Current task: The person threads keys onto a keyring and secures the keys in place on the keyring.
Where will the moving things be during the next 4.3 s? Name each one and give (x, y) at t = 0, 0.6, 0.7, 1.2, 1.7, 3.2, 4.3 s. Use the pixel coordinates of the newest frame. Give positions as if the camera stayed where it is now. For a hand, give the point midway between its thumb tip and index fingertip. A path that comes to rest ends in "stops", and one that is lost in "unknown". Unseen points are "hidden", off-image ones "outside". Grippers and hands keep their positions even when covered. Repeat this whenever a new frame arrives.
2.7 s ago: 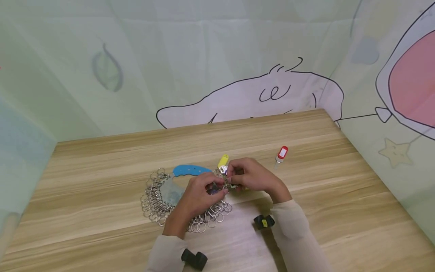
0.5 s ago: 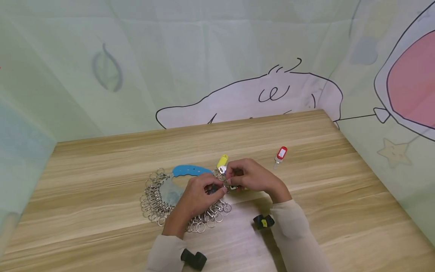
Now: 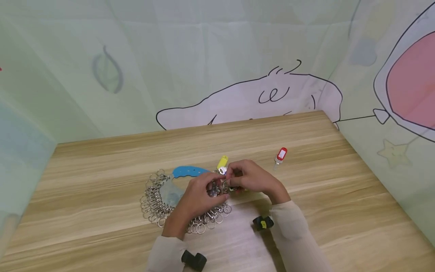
right hand: (221, 181) (221, 181) (222, 181) (222, 181) (222, 182) (222, 183) (231, 190)

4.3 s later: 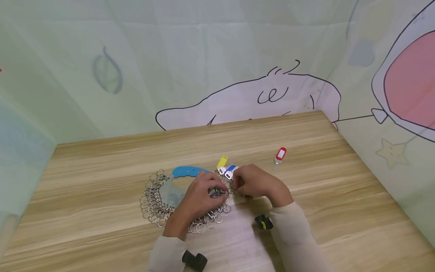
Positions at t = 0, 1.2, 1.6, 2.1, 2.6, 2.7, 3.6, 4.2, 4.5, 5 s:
left hand: (219, 193) (217, 199) (218, 203) (217, 206) (221, 207) (220, 206) (218, 195) (216, 192) stops
right hand: (231, 189) (258, 162) (270, 155) (270, 153) (270, 153) (271, 153) (277, 148) (282, 140) (277, 148) (273, 158)

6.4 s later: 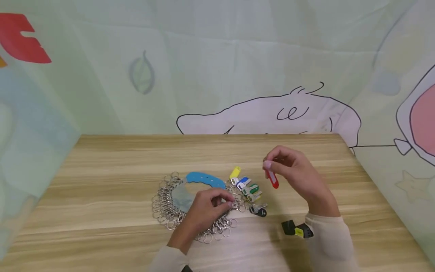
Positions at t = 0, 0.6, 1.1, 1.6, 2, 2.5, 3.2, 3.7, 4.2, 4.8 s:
key with red tag: (272, 176) (248, 199) (246, 204) stops
right hand: (258, 164) (229, 193) stops

